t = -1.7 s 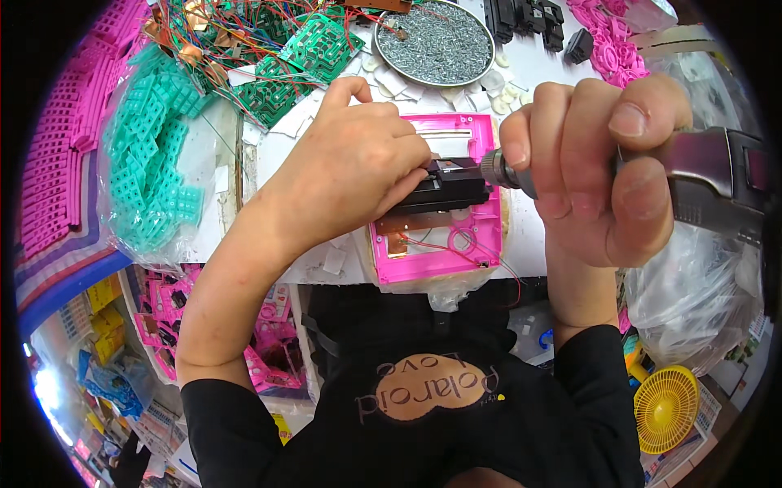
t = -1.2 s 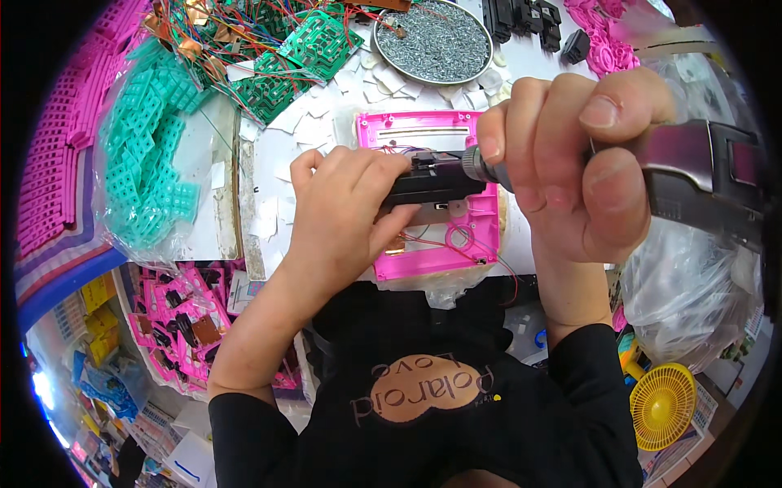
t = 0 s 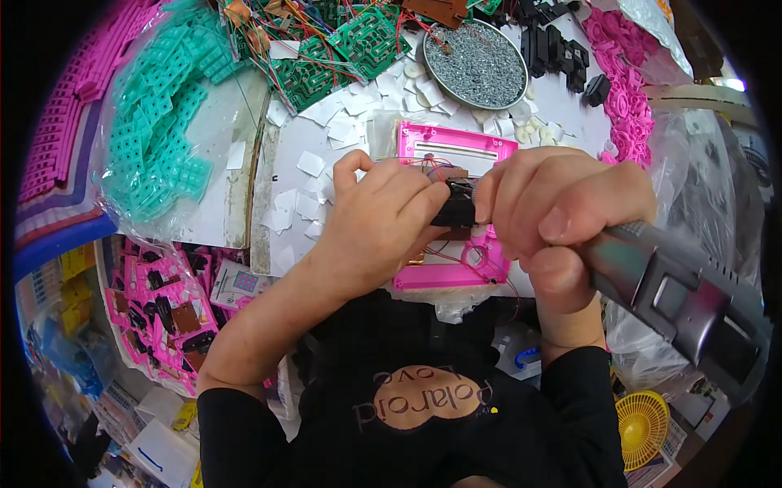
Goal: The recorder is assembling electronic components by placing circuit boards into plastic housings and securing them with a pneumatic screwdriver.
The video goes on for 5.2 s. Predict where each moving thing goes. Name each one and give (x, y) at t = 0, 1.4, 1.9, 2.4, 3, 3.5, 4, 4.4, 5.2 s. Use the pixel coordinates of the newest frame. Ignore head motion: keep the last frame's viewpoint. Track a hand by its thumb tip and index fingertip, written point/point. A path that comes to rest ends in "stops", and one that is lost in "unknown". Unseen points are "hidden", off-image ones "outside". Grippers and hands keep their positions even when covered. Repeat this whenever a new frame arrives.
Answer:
grey powered screwdriver: (641, 278) (665, 73) (665, 73) (665, 73) (686, 123) (680, 107) (696, 233) (681, 131) (657, 64)
black plastic slot module: (450, 205) (471, 197) (458, 146) (449, 144) (452, 142) (452, 142) (452, 142) (471, 145) (199, 255)
pink housing with circuit board: (452, 238) (452, 238) (452, 238) (464, 212) (472, 208) (472, 208) (472, 208) (476, 214) (275, 323)
left hand: (431, 229)/(444, 194) (444, 224)/(446, 164) (438, 209)/(438, 150) (426, 205)/(439, 148) (468, 74)/(463, 66) (493, 74)/(470, 63) (497, 209)/(496, 202) (473, 164)/(472, 139) (220, 287)/(217, 208)
right hand: (532, 286)/(562, 216) (489, 223)/(512, 163) (492, 124)/(507, 127) (481, 166)/(488, 139) (660, 135)/(654, 24) (660, 105)/(654, 21) (688, 253)/(695, 148) (615, 119)/(616, 59) (623, 82)/(624, 64)

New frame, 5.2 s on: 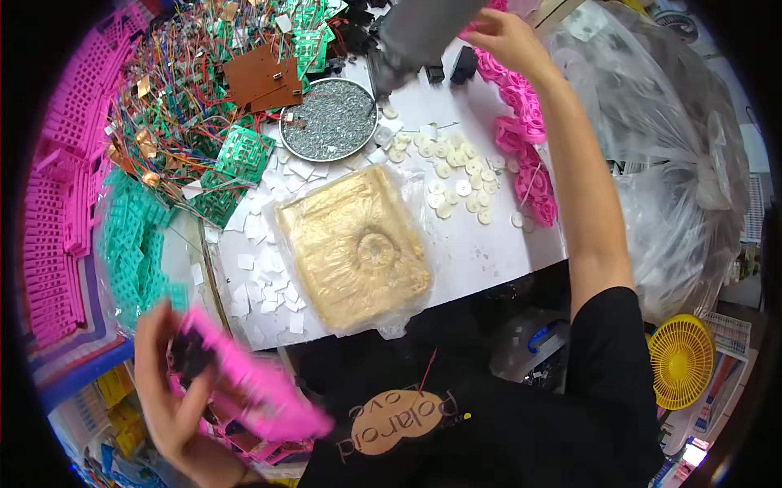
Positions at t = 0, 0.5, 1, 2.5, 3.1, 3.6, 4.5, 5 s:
grey powered screwdriver: (422, 27) (422, 27) (422, 27) (488, 10) (528, 42) (469, 13) outside outside
small pink round knob: hidden hidden (403, 277) (369, 254) stops
stack of pink housings: hidden hidden hidden (40, 219) (40, 219) (44, 261) (80, 298) (77, 288)
left hand: (206, 369)/(185, 322) (262, 411)/(251, 391) (399, 304)/(393, 294) (90, 235)/(78, 240) (80, 233)/(74, 199) (58, 262)/(38, 249) (83, 285)/(89, 271) (56, 219)/(37, 198)
right hand: (467, 41)/(463, 22) (523, 59)/(519, 47) (415, 287)/(419, 245) (427, 15)/outside (518, 26)/(524, 6) (503, 12)/outside (398, 3)/outside (439, 8)/outside

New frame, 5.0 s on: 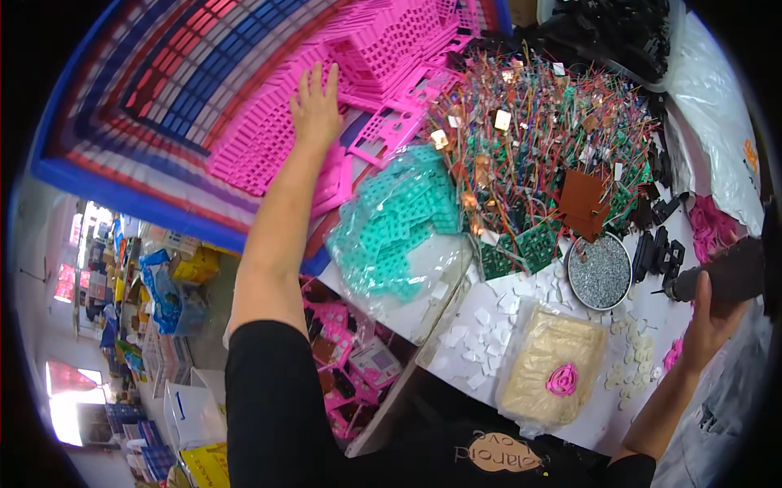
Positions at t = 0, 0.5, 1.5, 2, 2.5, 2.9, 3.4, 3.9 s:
stack of pink housings: (332, 183) (332, 183) (339, 200) (334, 206) (350, 198) (342, 206) stops
pink plastic housing: (348, 67) (313, 82) (329, 169) (321, 172) (344, 167) (334, 190) stops
pink plastic housing: (386, 134) (386, 134) (394, 122) (364, 113) (381, 113) (505, 235) (525, 343) (542, 359)
left hand: (335, 109)/(330, 76) (270, 83)/(272, 91) (309, 168)/(309, 177) (299, 184)/(303, 195) (319, 182)/(316, 190) (428, 211)/(453, 184) (508, 348)/(515, 313) (531, 341)/(535, 303)
right hand: (711, 274)/(743, 252) (692, 340)/(731, 310) (386, 156)/(386, 149) (356, 140)/(366, 130) (398, 149)/(398, 136) (528, 326)/(526, 316) (618, 430)/(631, 410) (710, 397)/(709, 400)

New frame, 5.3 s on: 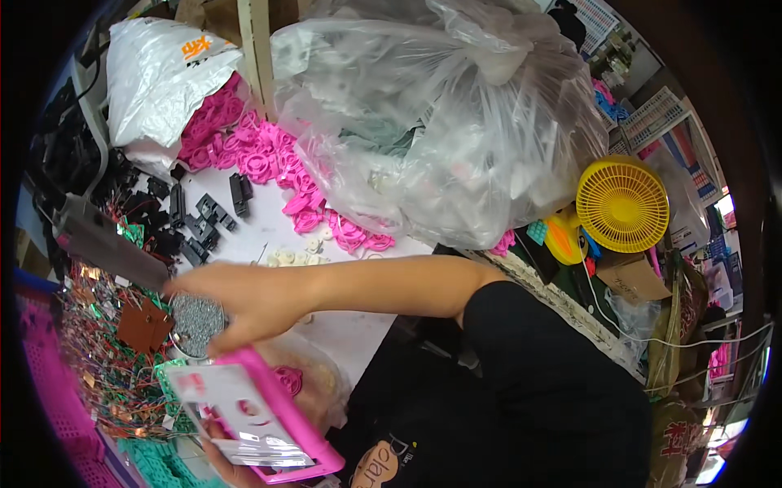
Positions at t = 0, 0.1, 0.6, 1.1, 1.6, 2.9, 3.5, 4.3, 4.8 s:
pink plastic housing: (275, 412) (256, 417) (236, 399) (243, 389) (245, 393) (236, 406) (245, 403) (241, 422) (231, 412)
silver printed faceplate: (238, 415) (215, 433) (229, 420) (251, 420) (253, 428) (244, 423) (260, 422) (243, 444) (232, 431)
left hand: (196, 438)/(200, 407) (191, 453)/(190, 419) (234, 458)/(193, 447) (246, 448)/(205, 437) (252, 451)/(211, 439) (186, 445)/(205, 433) (243, 456)/(239, 429) (273, 436)/(180, 435) (264, 422)/(179, 414)
right hand: (205, 347)/(170, 315) (241, 365)/(216, 318) (251, 406)/(232, 390) (255, 377)/(240, 386) (273, 425)/(242, 399) (312, 420)/(274, 396) (253, 385)/(237, 361) (280, 434)/(254, 415) (281, 430)/(246, 411)

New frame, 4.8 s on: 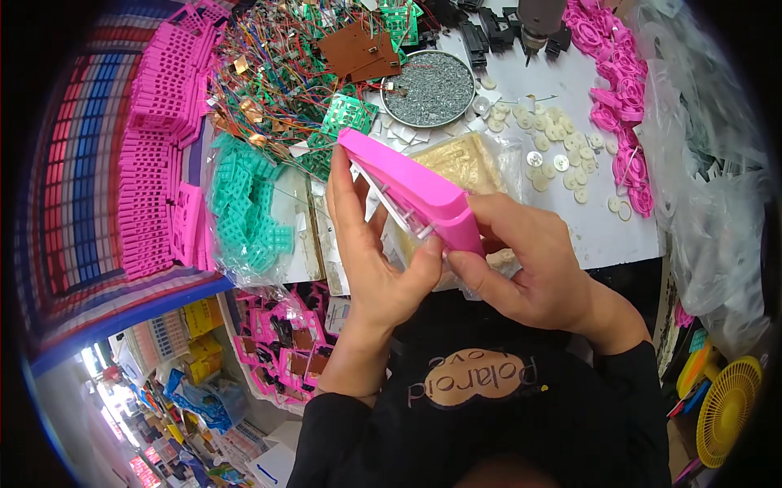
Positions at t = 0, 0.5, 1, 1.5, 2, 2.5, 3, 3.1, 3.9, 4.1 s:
pink plastic housing: (415, 195) (424, 207) (450, 223) (451, 249) (446, 221) (434, 170) (446, 201) (450, 212) (443, 202) (444, 200)
silver printed faceplate: (393, 213) (409, 225) (426, 252) (423, 272) (447, 254) (430, 182) (421, 224) (438, 240) (433, 177) (435, 175)
left hand: (434, 236)/(336, 149) (464, 249)/(334, 137) (423, 256)/(394, 203) (435, 281)/(395, 244) (438, 232)/(386, 218) (329, 177)/(355, 153) (385, 217)/(385, 188) (401, 244)/(414, 223) (449, 274)/(460, 227) (453, 268)/(461, 227)
right hand: (455, 263)/(447, 212) (467, 263)/(455, 208) (470, 260)/(458, 208) (484, 262)/(496, 248) (497, 247)/(478, 195) (508, 194)/(489, 156) (499, 176)/(479, 147) (507, 200)/(481, 180) (514, 165)/(506, 145) (499, 128)/(503, 116)

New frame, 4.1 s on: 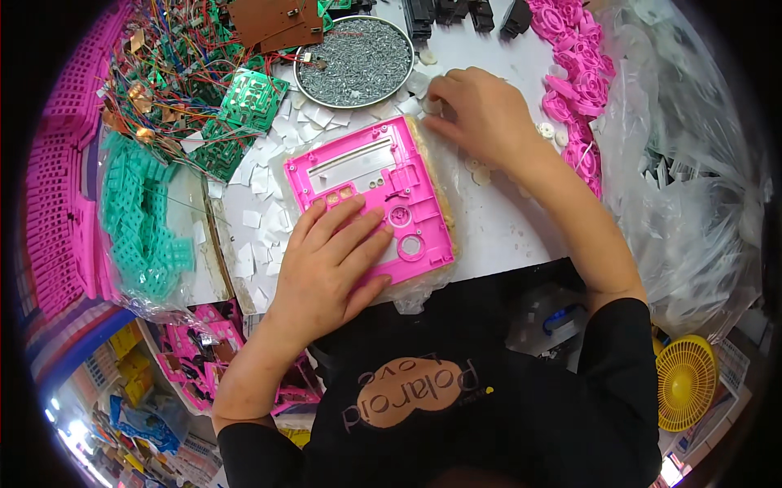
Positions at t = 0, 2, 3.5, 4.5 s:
grey powered screwdriver: hidden hidden (342, 350) (627, 64)
left hand: (380, 277)/(388, 230) (367, 56)/(337, 63) (399, 251)/(380, 244) (310, 245)/(301, 232)

